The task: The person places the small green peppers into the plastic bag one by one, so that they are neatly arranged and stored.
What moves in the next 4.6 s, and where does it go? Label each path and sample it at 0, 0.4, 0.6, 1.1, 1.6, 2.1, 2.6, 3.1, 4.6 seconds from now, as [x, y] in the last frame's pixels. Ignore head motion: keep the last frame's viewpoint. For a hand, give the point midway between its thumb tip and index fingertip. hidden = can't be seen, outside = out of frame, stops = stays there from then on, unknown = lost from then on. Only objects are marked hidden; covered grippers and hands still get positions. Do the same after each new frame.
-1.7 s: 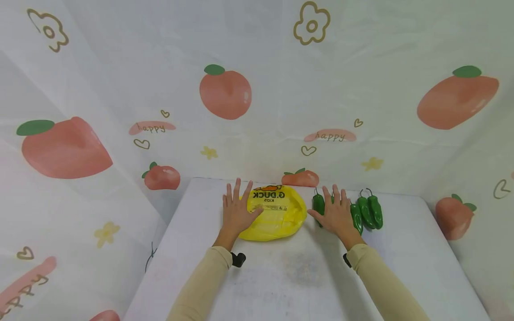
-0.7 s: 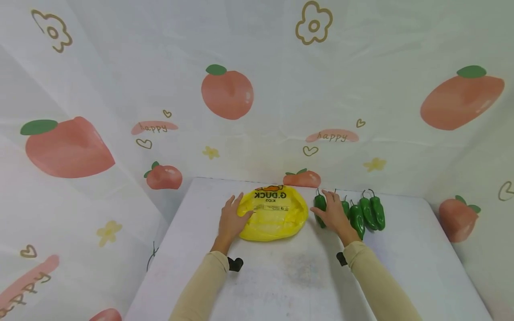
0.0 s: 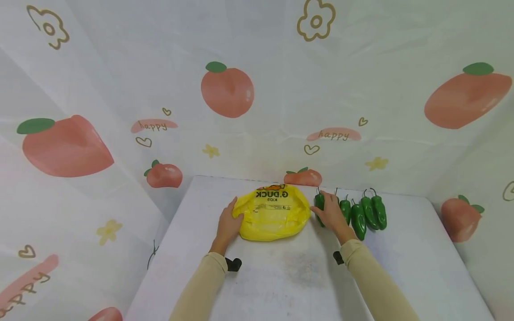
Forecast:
small green pepper: [320, 209] [319, 209] [317, 210] [316, 212] [316, 213] [319, 214] [319, 210] [315, 205] [288, 204]
right hand: [316, 200] [317, 201] [318, 202] [315, 205] [313, 206] [316, 207] [316, 203] [312, 196] [286, 196]

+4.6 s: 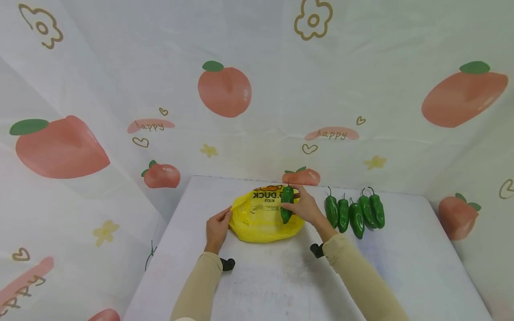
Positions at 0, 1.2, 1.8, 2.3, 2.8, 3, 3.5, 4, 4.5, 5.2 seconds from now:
small green pepper: [287, 204] [266, 214] [261, 217] stops
right hand: [284, 195] [263, 206] [258, 210] [257, 210] [259, 210] [259, 209] [260, 204] [263, 202] [271, 203] [286, 203]

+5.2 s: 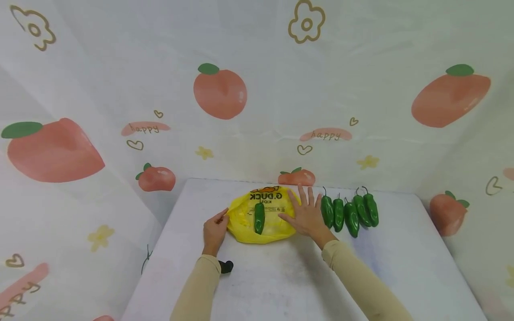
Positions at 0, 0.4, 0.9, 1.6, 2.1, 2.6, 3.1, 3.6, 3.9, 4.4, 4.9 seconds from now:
small green pepper: [327, 210] [327, 210] [327, 210] [327, 210] [320, 213] [317, 215] [318, 216] [322, 213] [321, 211] [316, 207] [307, 205]
right hand: [283, 203] [293, 201] [306, 203] [318, 200] [319, 203] [314, 207] [314, 208] [320, 203] [320, 202] [316, 196] [306, 195]

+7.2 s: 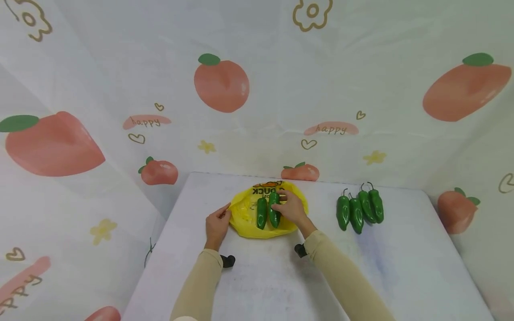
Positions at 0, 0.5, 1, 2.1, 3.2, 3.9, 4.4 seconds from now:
right hand: [272, 200] [270, 202] [268, 204] [267, 205] [268, 191] [276, 191] [284, 194]

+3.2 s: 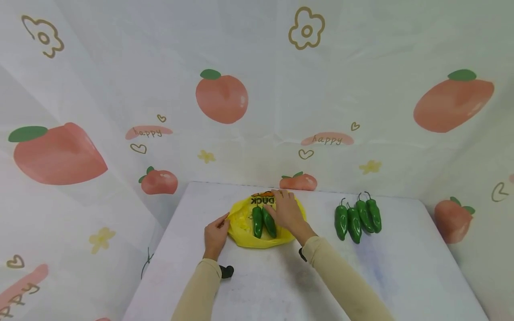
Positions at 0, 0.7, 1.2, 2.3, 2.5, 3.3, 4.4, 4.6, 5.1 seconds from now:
small green pepper: [341, 221] [341, 221] [341, 221] [341, 221] [341, 221] [341, 221] [341, 221] [334, 220] [331, 221]
right hand: [267, 199] [274, 199] [283, 202] [308, 205] [312, 205] [325, 207] [332, 209] stops

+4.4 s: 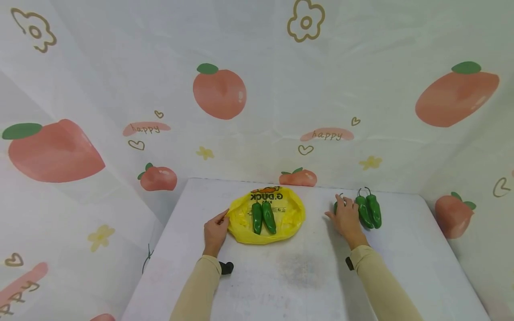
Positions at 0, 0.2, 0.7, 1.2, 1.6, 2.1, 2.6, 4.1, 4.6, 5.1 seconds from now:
small green pepper: [337, 216] [334, 217] [330, 217] [328, 219] [323, 218] [320, 216] [314, 216] [293, 207] [283, 206] [277, 208]
right hand: [332, 205] [331, 206] [330, 208] [328, 208] [323, 208] [320, 206] [313, 205] [291, 196] [282, 195] [275, 197]

